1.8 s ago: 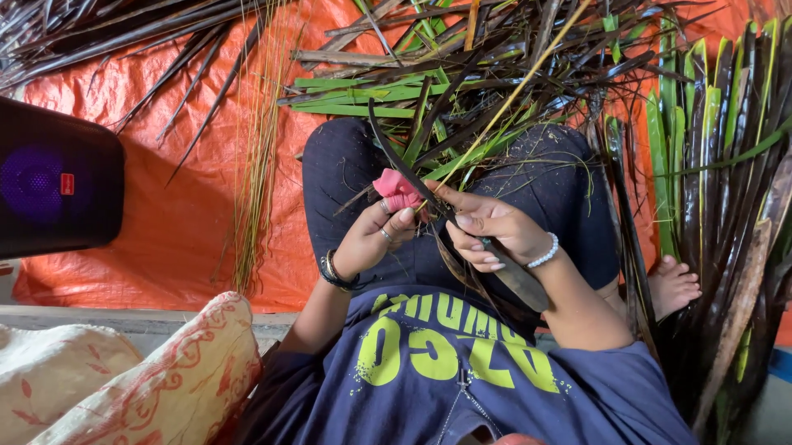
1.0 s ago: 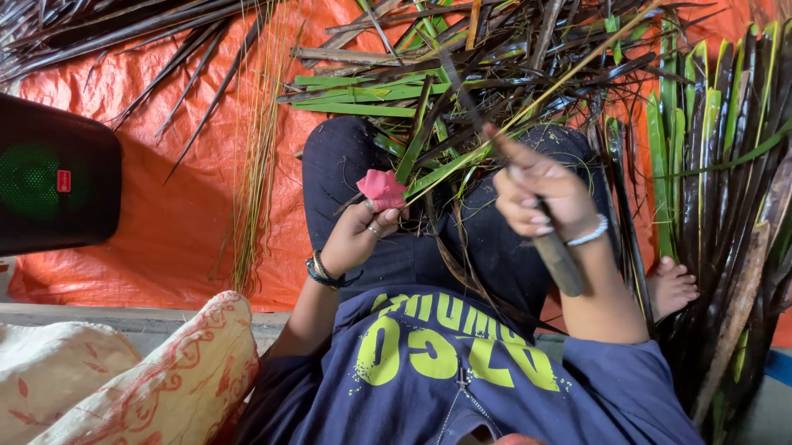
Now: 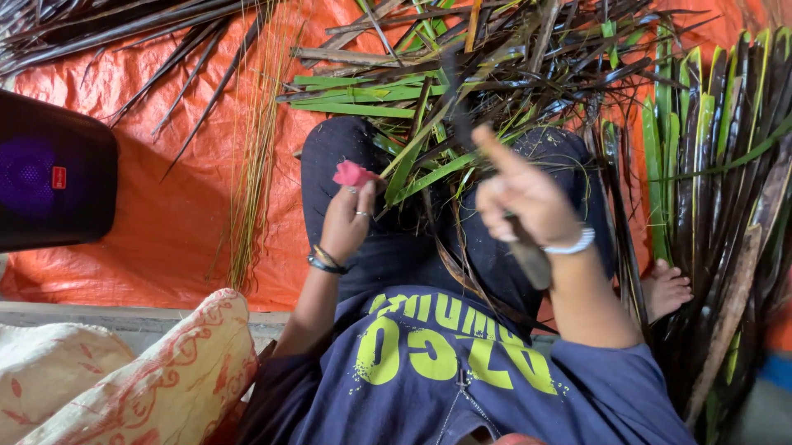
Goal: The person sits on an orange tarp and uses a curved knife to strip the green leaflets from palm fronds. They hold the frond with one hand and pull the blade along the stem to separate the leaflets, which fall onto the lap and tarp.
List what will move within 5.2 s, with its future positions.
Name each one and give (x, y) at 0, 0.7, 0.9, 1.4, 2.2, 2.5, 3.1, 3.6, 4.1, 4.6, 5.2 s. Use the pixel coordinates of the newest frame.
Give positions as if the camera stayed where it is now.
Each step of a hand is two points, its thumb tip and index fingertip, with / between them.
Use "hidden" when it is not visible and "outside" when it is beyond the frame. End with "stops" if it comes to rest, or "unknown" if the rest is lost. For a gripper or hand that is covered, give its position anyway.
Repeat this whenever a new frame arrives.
curved knife: (488, 173) (434, 204) (448, 186) (671, 127) (389, 164) (431, 110) (461, 80) (493, 103) (429, 115) (439, 114) (552, 79)
thin yellow palm midrib: (476, 80) (522, 83) (536, 87) (496, 115) (564, 164) (407, 26) (218, 24) (394, 27) (439, 105) (440, 101) (404, 145)
left hand: (369, 188)/(377, 184) (412, 192)/(411, 195) (404, 189)/(408, 191) (319, 180)/(333, 166) (344, 69)/(340, 47) (359, 44)/(341, 25) (206, 20)/outside (378, 50)/(386, 48) (430, 110)/(432, 96) (425, 115)/(430, 106) (396, 148)/(404, 150)
right hand: (496, 185)/(481, 129) (437, 203)/(418, 171) (458, 190)/(435, 157) (671, 121)/(681, 105) (424, 181)/(406, 175) (449, 147)/(428, 134) (464, 121)/(442, 116) (487, 131)/(470, 114) (444, 131)/(434, 95) (449, 131)/(440, 93) (548, 79)/(553, 55)

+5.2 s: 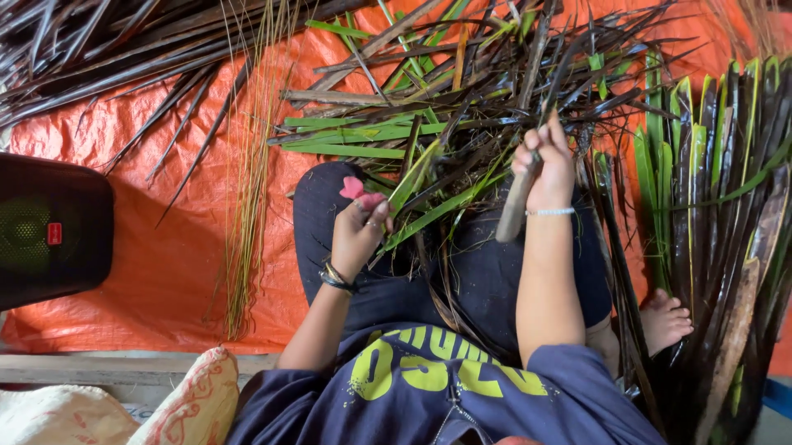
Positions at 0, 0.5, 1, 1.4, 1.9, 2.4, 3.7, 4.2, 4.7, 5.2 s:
curved knife: (543, 130) (412, 193) (425, 186) (426, 186) (429, 185) (424, 190) (476, 146) (475, 147) (458, 148) (492, 154)
thin yellow palm midrib: (394, 200) (410, 177) (418, 175) (429, 183) (430, 179) (422, 193) (438, 194) (437, 195) (432, 186) (425, 189)
left hand: (386, 204)/(394, 204) (398, 187)/(402, 190) (407, 189)/(415, 196) (416, 204)/(418, 211) (415, 202)/(420, 213) (409, 201)/(416, 211) (428, 209)/(431, 218) (430, 210)/(433, 217) (428, 197)/(432, 198) (417, 198)/(425, 204)
right hand: (539, 131)/(543, 105) (420, 202)/(403, 175) (438, 199)/(418, 173) (447, 209)/(428, 184) (447, 204)/(428, 177) (440, 206)/(420, 184) (480, 164)/(467, 140) (478, 166)/(466, 140) (466, 165)/(466, 130) (498, 145)/(480, 123)

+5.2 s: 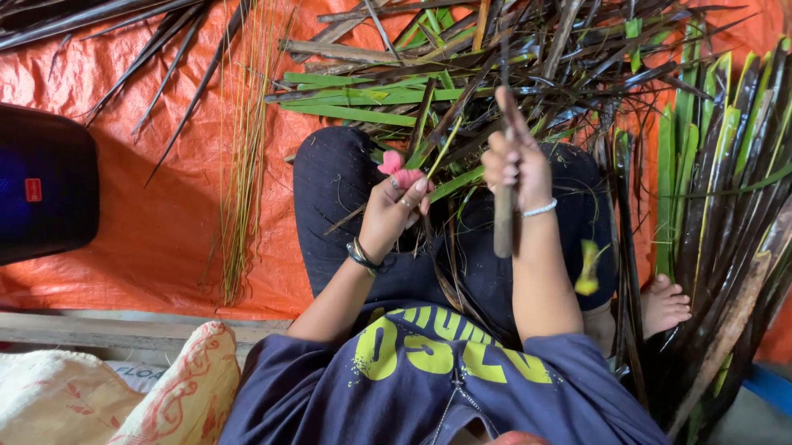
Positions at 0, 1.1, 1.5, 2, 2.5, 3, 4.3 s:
curved knife: (509, 133) (460, 153) (431, 173) (490, 170) (552, 142) (541, 147) (470, 192)
thin yellow palm midrib: (433, 168) (427, 168) (431, 156) (409, 172) (408, 193) (418, 196) (464, 182)
left hand: (424, 179)/(432, 185) (418, 178)/(427, 171) (414, 175)/(420, 169) (398, 181)/(408, 189) (396, 220)/(400, 216) (400, 217)/(404, 221) (438, 221)/(437, 221)
right hand: (516, 123)/(498, 97) (461, 159)/(451, 120) (437, 182)/(416, 151) (484, 180)/(463, 123) (562, 129)/(549, 148) (538, 151)/(527, 100) (484, 204)/(463, 166)

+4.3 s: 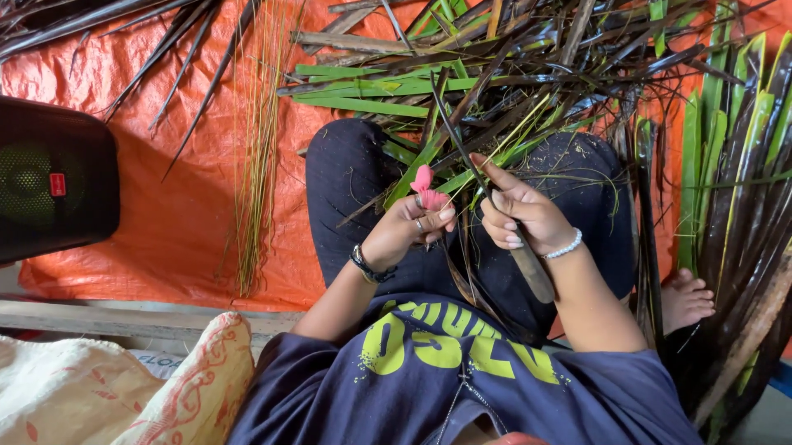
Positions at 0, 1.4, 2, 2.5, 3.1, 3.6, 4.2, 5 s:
curved knife: (483, 183) (615, 143) (497, 183) (495, 164) (487, 149) (546, 142) (715, 160) (611, 160)
thin yellow palm midrib: (476, 173) (464, 169) (463, 164) (432, 188) (467, 92) (259, 119) hidden hidden
left hand: (449, 213)/(448, 213) (409, 213)/(412, 231) (413, 220)/(417, 230) (401, 183)/(386, 193) (483, 216)/(468, 201) (262, 188)/(258, 187) (267, 210)/(229, 212) (466, 153)/(508, 127)
right hand: (497, 196)/(475, 156) (631, 121)/(613, 144) (498, 186)/(490, 150) (482, 200)/(486, 176) (456, 178)/(463, 167) (538, 145)/(525, 170) (680, 167)/(694, 161) (605, 190)/(619, 169)

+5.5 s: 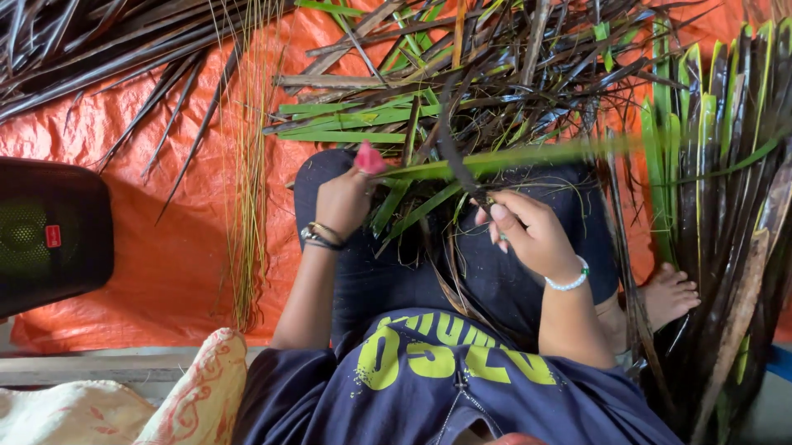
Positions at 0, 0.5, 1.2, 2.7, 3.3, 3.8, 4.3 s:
curved knife: (470, 185) (426, 205) (485, 171) (446, 135) (568, 69) (680, 93) (630, 101)
long green palm leaflet: (520, 157) (508, 92) (519, 100) (475, 53) (398, 103) hidden hidden
narrow green leaf strip: hidden hidden hidden hidden (481, 96) (548, 83) (623, 69)
left hand: (377, 185)/(371, 180) (411, 189)/(409, 197) (438, 199)/(434, 188) (398, 180)/(399, 170) (203, 143)/(206, 142) unknown
right hand: (499, 209)/(485, 200) (442, 221)/(425, 212) (448, 195)/(459, 185) (435, 168)/(439, 162) (563, 95)/(564, 93) (658, 129)/(674, 110) (600, 102)/(609, 97)

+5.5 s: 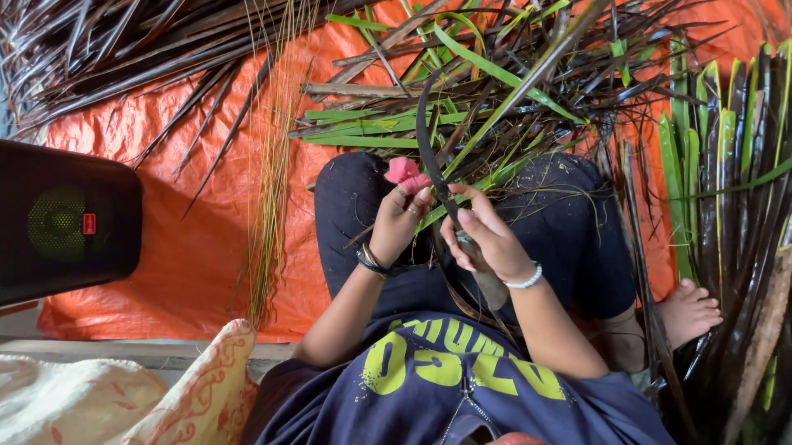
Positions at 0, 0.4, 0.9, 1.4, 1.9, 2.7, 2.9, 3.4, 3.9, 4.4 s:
curved knife: (445, 198) (440, 191) (441, 198) (441, 226) (435, 237) (437, 214) (437, 212) (497, 172) (551, 141) (582, 137)
long green palm leaflet: (532, 80) (576, 92) (584, 97) (612, 154) (600, 108) (563, 102) (599, 125) (566, 126) (593, 123) (585, 140)
left hand: (429, 190)/(434, 184) (429, 180)/(429, 170) (434, 189)/(437, 197) (434, 212)/(433, 225) (422, 248)/(440, 236) (430, 211)/(433, 220) (428, 206)/(427, 216) (412, 202)/(413, 213) (388, 201)/(378, 196) (330, 173)/(333, 177)
right hand: (463, 213)/(448, 189) (454, 211)/(440, 171) (458, 221)/(445, 184) (465, 244)/(446, 218) (468, 257)/(443, 232) (458, 241)/(442, 202) (452, 236)/(442, 199) (506, 202)/(509, 160) (550, 174)/(560, 126) (578, 167)/(573, 140)

